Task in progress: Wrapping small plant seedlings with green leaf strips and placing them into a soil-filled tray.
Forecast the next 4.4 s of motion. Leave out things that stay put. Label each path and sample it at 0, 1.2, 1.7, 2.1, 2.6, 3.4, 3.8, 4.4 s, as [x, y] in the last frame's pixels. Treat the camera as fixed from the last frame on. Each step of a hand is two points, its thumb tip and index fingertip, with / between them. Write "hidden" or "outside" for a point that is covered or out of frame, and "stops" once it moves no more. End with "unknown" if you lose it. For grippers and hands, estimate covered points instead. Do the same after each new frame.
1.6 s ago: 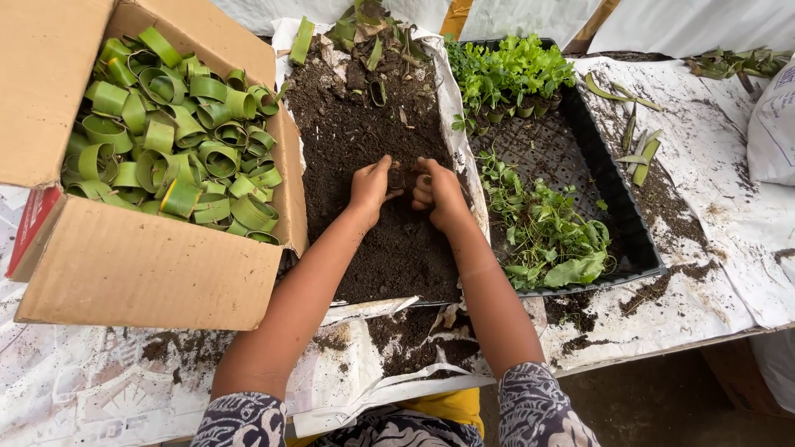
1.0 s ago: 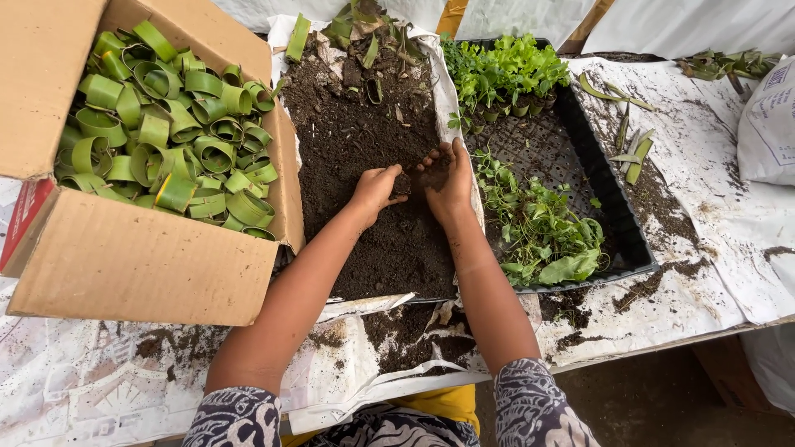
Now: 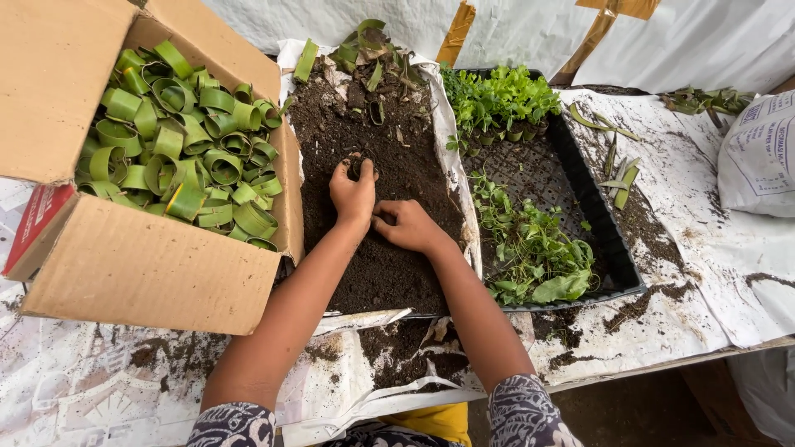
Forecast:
small rolled green leaf pot: [355, 166] [367, 165] [410, 184] [380, 176] [395, 197] [405, 208] [402, 202] [369, 172]
left hand: [369, 163]/[359, 159] [379, 162]/[374, 151] [421, 182]/[418, 167] [390, 170]/[382, 163] [391, 185]/[389, 184] [405, 193]/[401, 194] [396, 180]/[393, 189] [378, 160]/[362, 155]
right hand: [371, 220]/[368, 219] [362, 236]/[361, 220] [362, 241]/[361, 223] [360, 236]/[388, 243] [445, 165]/[434, 182] [466, 157]/[433, 153] [436, 171]/[420, 162] [401, 199]/[398, 170]

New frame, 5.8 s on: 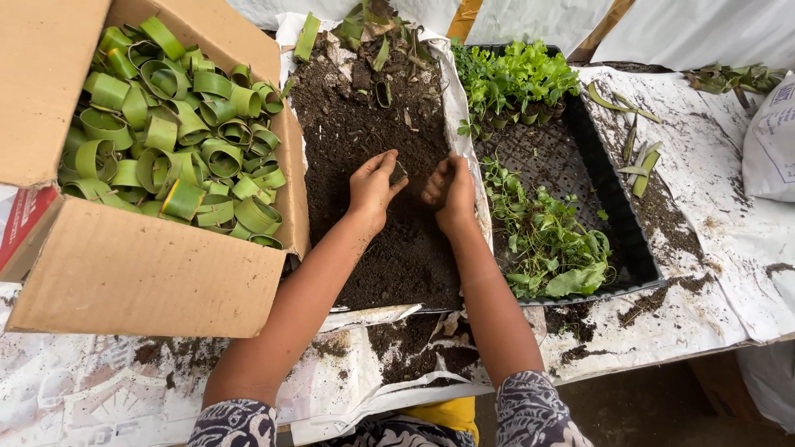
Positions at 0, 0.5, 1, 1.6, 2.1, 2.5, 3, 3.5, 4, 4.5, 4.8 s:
small rolled green leaf pot: [396, 173] [411, 198] [395, 170] [397, 189] [394, 186] [393, 184] [397, 184] [399, 183] [400, 184] [396, 180] [376, 167]
small green seedling: hidden hidden hidden hidden hidden [489, 138] [422, 126] [410, 152] [395, 156] [390, 156] [375, 145]
left hand: [391, 155]/[396, 151] [425, 177]/[416, 179] [404, 173]/[395, 158] [398, 186]/[396, 171] [400, 185]/[390, 173] [395, 184]/[389, 171] [396, 177]/[390, 169] [404, 173]/[391, 169] [402, 168]/[397, 168] [401, 170]/[394, 165] [382, 158]/[375, 156]
right hand: [449, 153]/[444, 172] [469, 143]/[446, 140] [418, 156]/[409, 155] [465, 148]/[463, 144] [501, 156]/[488, 145] [504, 160]/[508, 154] [437, 129]/[432, 131] [419, 152]/[415, 154] [405, 163]/[408, 157] [407, 163]/[402, 162] [394, 193]/[395, 184]

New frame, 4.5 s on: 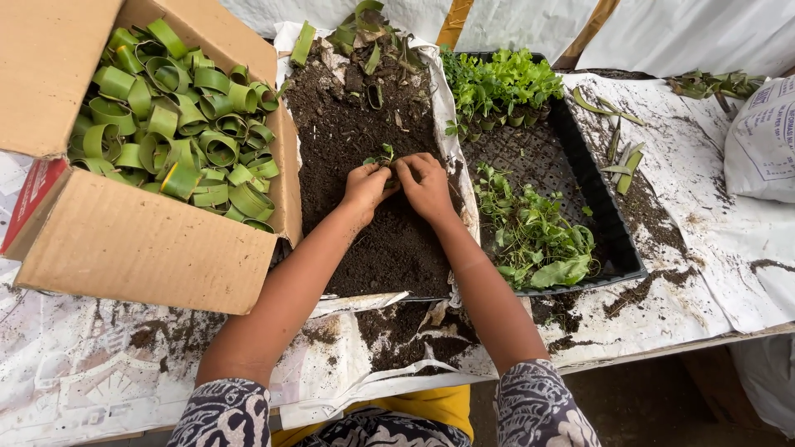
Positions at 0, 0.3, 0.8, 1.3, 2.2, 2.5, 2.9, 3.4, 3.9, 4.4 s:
small rolled green leaf pot: [389, 180] [369, 168] [382, 184] [390, 186] [374, 175] [378, 177] [391, 183] [393, 183] [360, 157] [379, 172]
small green seedling: [383, 156] [369, 146] [375, 159] [381, 161] [374, 154] [378, 153] [382, 155] [389, 154] [359, 127] [374, 151]
left hand: [393, 170]/[387, 166] [375, 159]/[369, 157] [384, 173]/[376, 169] [392, 179]/[385, 173] [380, 166]/[374, 165] [374, 168]/[378, 161] [387, 176]/[381, 169] [393, 164]/[384, 165] [371, 148]/[362, 138] [377, 162]/[372, 158]
right hand: [398, 162]/[394, 162] [386, 192]/[388, 184] [420, 159]/[423, 192] [418, 157]/[412, 145] [376, 221]/[389, 176] [396, 197]/[393, 179] [435, 156]/[416, 165] [437, 151]/[411, 143] [364, 228]/[370, 223] [435, 160]/[421, 171]

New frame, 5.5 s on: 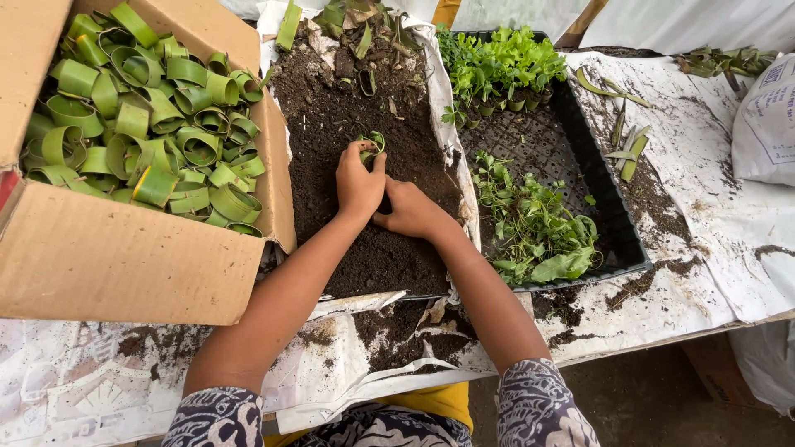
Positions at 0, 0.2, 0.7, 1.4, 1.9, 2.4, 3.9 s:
small rolled green leaf pot: [369, 159] [366, 155] [376, 165] [384, 180] [368, 138] [364, 146] [369, 167]
small green seedling: [374, 142] [372, 133] [368, 142] [373, 148] [361, 107] [360, 122] [365, 140]
left hand: [381, 154]/[370, 146] [380, 149]/[371, 144] [375, 154]/[373, 152] [386, 145]/[379, 157] [389, 139]/[358, 108] [376, 135]/[370, 129] [348, 147]/[365, 154]
right hand: [365, 218]/[372, 183] [360, 214]/[371, 215] [396, 160]/[405, 179] [437, 141]/[401, 130] [365, 198]/[363, 172] [355, 233]/[366, 228] [369, 189]/[372, 168]

